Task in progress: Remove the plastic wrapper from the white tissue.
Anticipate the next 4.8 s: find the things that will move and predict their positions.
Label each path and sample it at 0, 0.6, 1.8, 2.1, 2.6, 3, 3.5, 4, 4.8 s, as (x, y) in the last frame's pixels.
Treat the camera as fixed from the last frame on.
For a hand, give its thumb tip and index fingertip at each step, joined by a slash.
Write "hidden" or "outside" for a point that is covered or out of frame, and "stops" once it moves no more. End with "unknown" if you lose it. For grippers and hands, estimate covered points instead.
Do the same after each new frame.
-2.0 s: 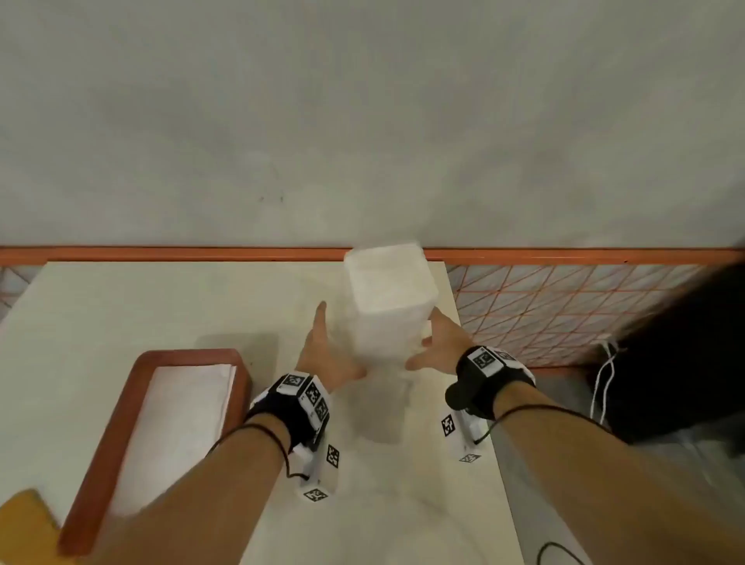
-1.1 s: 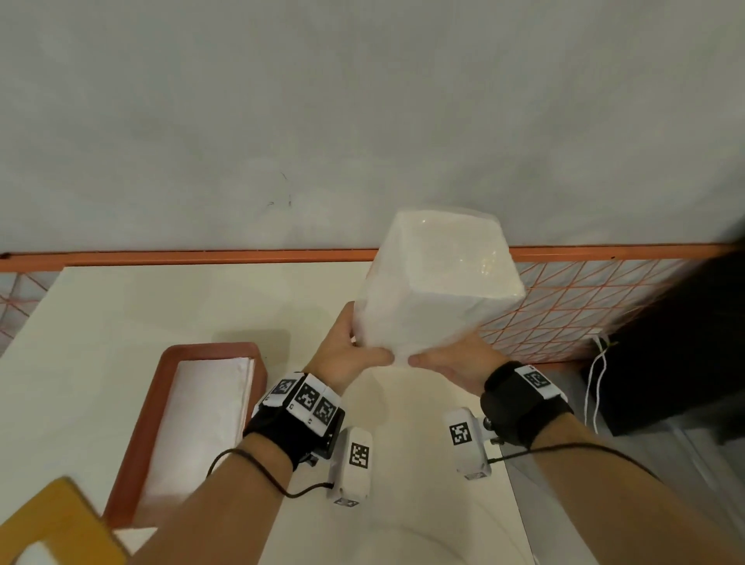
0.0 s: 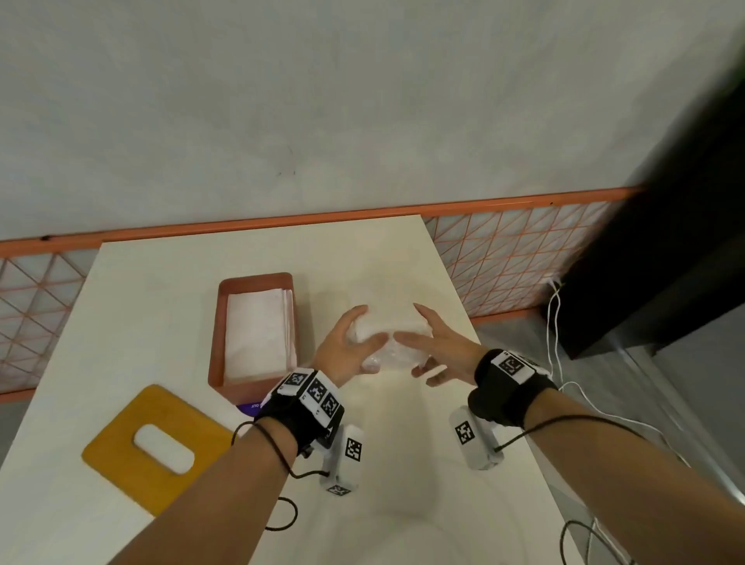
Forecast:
left hand: (390, 332)/(373, 306) (377, 295)/(370, 273) (386, 336)/(376, 324) (382, 334)/(373, 307) (385, 326)/(383, 312) (386, 344)/(408, 325) (407, 351)/(388, 357) (386, 348)/(383, 344) (402, 359)/(359, 291)
right hand: (394, 332)/(410, 305) (384, 296)/(408, 325) (410, 288)/(413, 268) (424, 272)/(411, 269) (424, 293)/(406, 275) (398, 290)/(393, 293) (396, 283)/(390, 288) (437, 296)/(403, 289) (414, 330)/(397, 318)

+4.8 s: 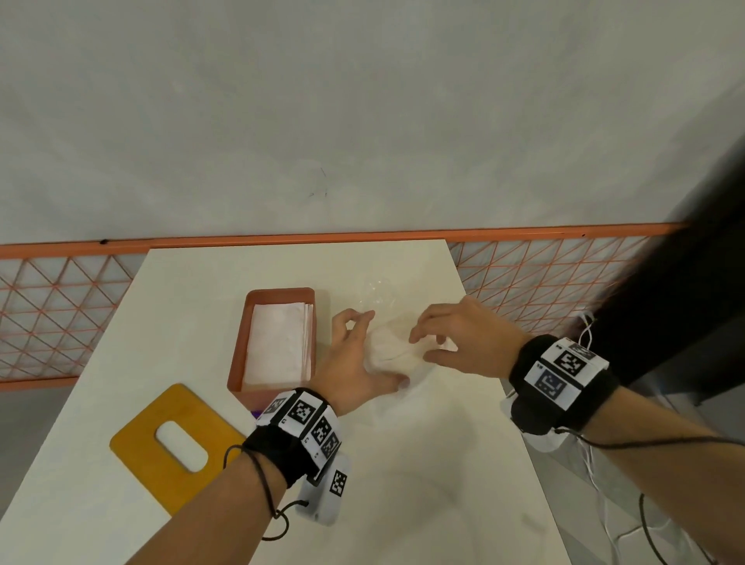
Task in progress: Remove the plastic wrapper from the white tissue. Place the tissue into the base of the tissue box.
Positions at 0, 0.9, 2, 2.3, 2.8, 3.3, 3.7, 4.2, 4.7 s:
white tissue stack: (397, 355) (393, 356) (404, 366) (409, 362) (408, 352) (407, 323) (416, 296) (422, 249) (407, 251)
clear plastic tissue wrapper: (396, 361) (390, 364) (402, 381) (406, 383) (407, 379) (405, 371) (422, 355) (418, 357) (382, 327)
left hand: (410, 381)/(374, 311) (405, 393)/(373, 317) (406, 395)/(404, 348) (407, 375)/(402, 352) (397, 359)/(393, 337) (407, 366)/(389, 312) (414, 335)/(400, 297) (410, 348)/(387, 315) (404, 248)/(389, 226)
right hand: (424, 354)/(409, 341) (422, 362)/(417, 355) (430, 363)/(414, 341) (428, 345)/(414, 330) (434, 345)/(427, 315) (424, 320)/(417, 287) (427, 299)/(419, 282) (430, 254)/(431, 237) (418, 240)/(417, 222)

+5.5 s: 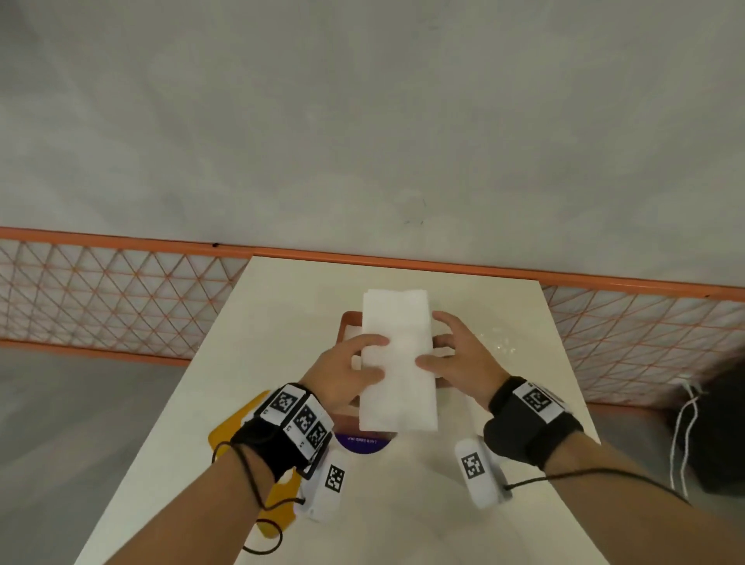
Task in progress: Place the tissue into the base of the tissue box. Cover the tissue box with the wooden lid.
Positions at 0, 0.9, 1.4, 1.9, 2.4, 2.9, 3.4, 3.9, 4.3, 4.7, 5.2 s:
white tissue stack: (398, 360) (365, 361) (364, 364) (365, 367) (364, 366) (365, 368) (365, 356) stops
yellow wooden slotted lid: (241, 429) (241, 429) (241, 429) (241, 429) (241, 429) (241, 429) (241, 429) (273, 456) (272, 456) (262, 445) (310, 367)
left hand: (380, 371)/(390, 341) (346, 375)/(362, 348) (346, 392)/(349, 356) (340, 410)/(350, 347) (350, 403)/(351, 342) (349, 399)/(349, 339) (279, 372)/(289, 368) (232, 465)/(220, 450) (249, 478)/(236, 460) (216, 462)/(206, 444) (260, 383)/(257, 349)
right hand: (418, 360)/(425, 317) (384, 361)/(377, 344) (372, 367)/(372, 337) (360, 389)/(353, 337) (377, 407)/(371, 335) (379, 409)/(373, 343) (318, 362)/(306, 356) (288, 444)/(299, 418) (288, 445)/(298, 436) (287, 433)/(285, 407) (328, 363)/(338, 337)

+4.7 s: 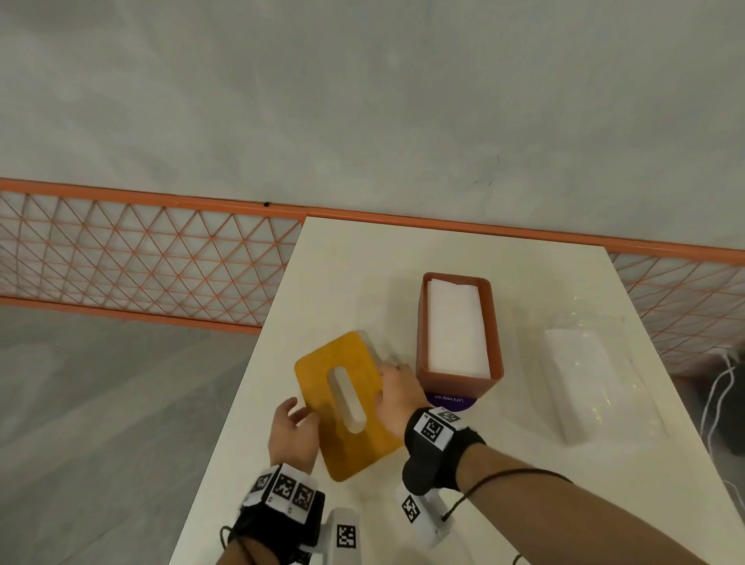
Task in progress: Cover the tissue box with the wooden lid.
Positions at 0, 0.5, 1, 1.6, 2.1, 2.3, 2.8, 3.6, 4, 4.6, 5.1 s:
yellow wooden slotted lid: (348, 402) (408, 323) (469, 316) (465, 317) (465, 317) (465, 317) (463, 318) stops
left hand: (318, 416)/(301, 400) (368, 340)/(360, 307) (432, 327)/(425, 315) (428, 326)/(421, 313) (429, 325)/(423, 313) (428, 325)/(424, 316) (428, 327)/(422, 317) (424, 274)/(426, 274) (429, 276)/(427, 276) (429, 278)/(436, 268) (430, 278)/(428, 271)
right hand: (384, 390)/(375, 365) (439, 321)/(443, 296) (493, 324)/(495, 309) (489, 324)/(493, 310) (487, 324)/(492, 310) (487, 323)/(492, 310) (489, 323)/(493, 310) (474, 281)/(477, 283) (466, 287)/(475, 283) (461, 313)/(469, 273) (463, 293)/(475, 269)

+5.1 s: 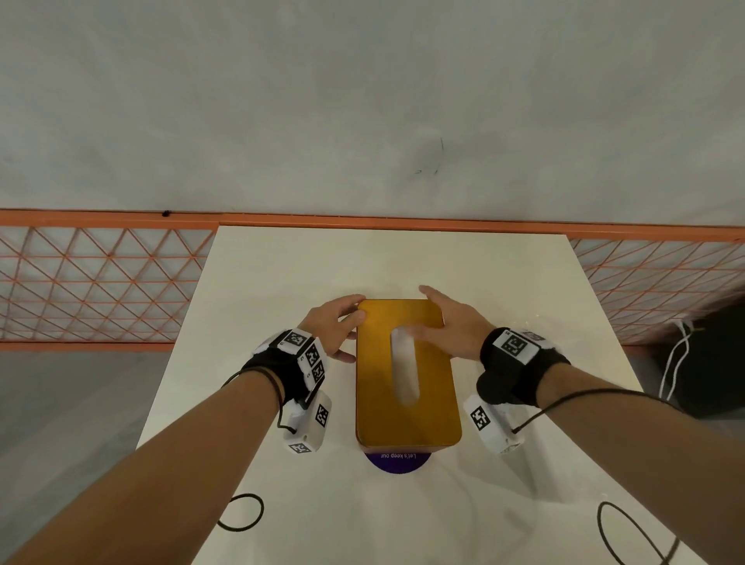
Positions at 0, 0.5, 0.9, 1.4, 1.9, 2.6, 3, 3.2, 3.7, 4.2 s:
left hand: (365, 310)/(365, 296) (379, 323)/(369, 301) (396, 434)/(358, 350) (397, 451)/(362, 364) (379, 429)/(359, 369) (394, 420)/(370, 352) (398, 422)/(376, 354) (399, 424)/(376, 354) (384, 415)/(351, 373) (383, 429)/(363, 384)
right hand: (406, 327)/(421, 288) (427, 317)/(430, 306) (419, 415)/(432, 345) (416, 446)/(427, 364) (419, 430)/(437, 363) (419, 418)/(445, 352) (415, 413)/(435, 350) (413, 412)/(435, 350) (426, 411)/(432, 374) (431, 423)/(429, 385)

